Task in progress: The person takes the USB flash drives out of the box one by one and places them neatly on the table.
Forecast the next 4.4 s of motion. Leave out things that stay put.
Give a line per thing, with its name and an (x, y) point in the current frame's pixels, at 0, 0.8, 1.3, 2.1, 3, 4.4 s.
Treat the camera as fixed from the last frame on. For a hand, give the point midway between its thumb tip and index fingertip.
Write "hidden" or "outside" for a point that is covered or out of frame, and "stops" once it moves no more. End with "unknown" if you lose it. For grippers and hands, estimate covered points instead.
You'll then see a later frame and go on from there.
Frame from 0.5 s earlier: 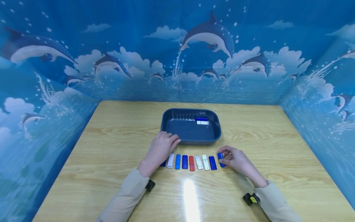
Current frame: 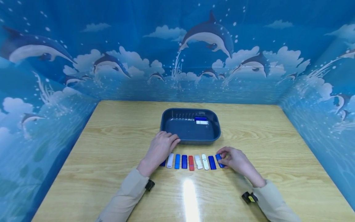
white USB flash drive: (202, 123) (202, 123) (202, 123) (201, 125) (200, 127) (227, 140)
right hand: (218, 159) (223, 142) (207, 129) (197, 125) (197, 127) (227, 136)

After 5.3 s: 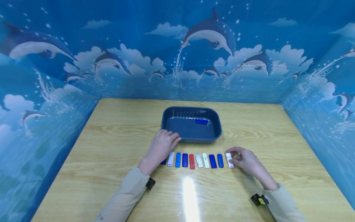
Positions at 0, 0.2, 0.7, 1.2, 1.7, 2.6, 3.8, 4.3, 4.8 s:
dark blue USB flash drive: (201, 121) (201, 121) (201, 121) (201, 121) (201, 121) (201, 126) (212, 120) (234, 139) (236, 160)
right hand: (228, 157) (227, 158) (231, 148) (221, 131) (202, 121) (200, 126) (211, 119) (232, 135) (233, 157)

